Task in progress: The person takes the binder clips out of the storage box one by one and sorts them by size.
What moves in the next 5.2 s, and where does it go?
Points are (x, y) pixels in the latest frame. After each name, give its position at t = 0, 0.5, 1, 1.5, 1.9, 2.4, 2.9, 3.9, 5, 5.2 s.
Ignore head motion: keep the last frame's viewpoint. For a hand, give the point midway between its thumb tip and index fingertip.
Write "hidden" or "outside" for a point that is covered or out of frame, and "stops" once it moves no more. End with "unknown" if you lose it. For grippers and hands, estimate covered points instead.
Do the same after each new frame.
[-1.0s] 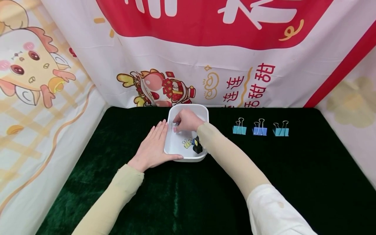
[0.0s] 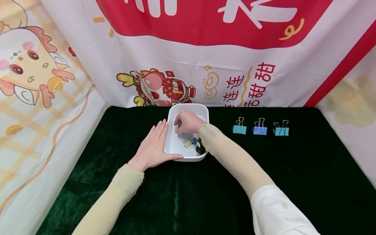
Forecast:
pink binder clip: (177, 129) (177, 122) (197, 117) (221, 116) (235, 121) (242, 134) (243, 145) stops
right hand: (173, 129) (173, 124) (193, 119) (216, 117) (229, 122) (237, 134) (237, 145) (237, 146) (224, 124) (215, 122)

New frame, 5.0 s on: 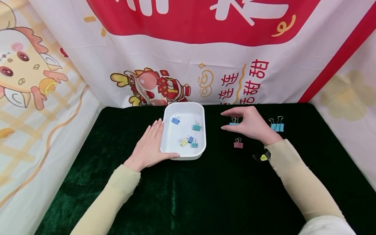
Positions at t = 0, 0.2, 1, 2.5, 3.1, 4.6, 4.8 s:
medium blue binder clip: (176, 120) (176, 120) (176, 120) (174, 120) (175, 121) (183, 115) (186, 114)
right hand: (219, 122) (210, 120) (182, 114) (171, 120) (172, 123) (180, 117) (183, 116)

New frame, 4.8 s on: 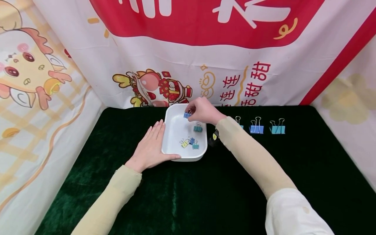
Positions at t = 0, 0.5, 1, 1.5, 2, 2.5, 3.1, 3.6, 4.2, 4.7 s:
medium blue binder clip: (187, 115) (199, 115) (216, 117) (231, 122) (245, 127) (255, 138) (259, 147) stops
right hand: (184, 117) (196, 117) (212, 118) (228, 123) (242, 128) (252, 138) (256, 147) (256, 145) (256, 126) (237, 124)

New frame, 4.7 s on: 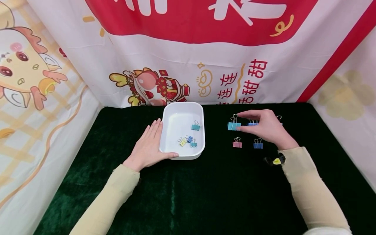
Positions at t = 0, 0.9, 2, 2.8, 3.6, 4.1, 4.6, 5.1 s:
medium teal binder clip: (195, 127) (195, 127) (194, 127) (191, 131) (188, 132) (190, 125) (200, 120) (222, 117)
right hand: (234, 122) (199, 123) (190, 125) (189, 131) (186, 134) (186, 128) (197, 121) (220, 117)

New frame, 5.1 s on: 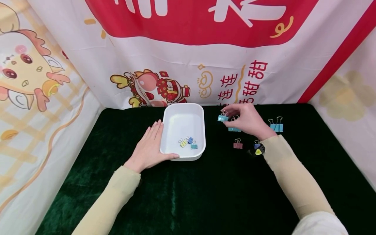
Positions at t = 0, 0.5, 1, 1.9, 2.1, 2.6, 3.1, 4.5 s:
medium teal binder clip: (223, 118) (252, 121) (272, 130) (284, 146) stops
right hand: (220, 118) (248, 121) (269, 130) (281, 145) (281, 146) (282, 142) (278, 132) (221, 132)

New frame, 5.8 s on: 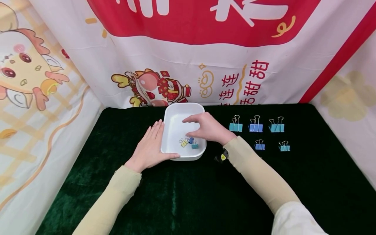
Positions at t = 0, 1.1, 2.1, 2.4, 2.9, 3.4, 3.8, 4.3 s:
small yellow binder clip: (184, 142) (183, 143) (181, 141) (184, 137) (193, 134) (210, 132) (223, 136) (235, 142)
right hand: (181, 129) (179, 143) (177, 143) (179, 139) (188, 138) (205, 134) (218, 139) (231, 144)

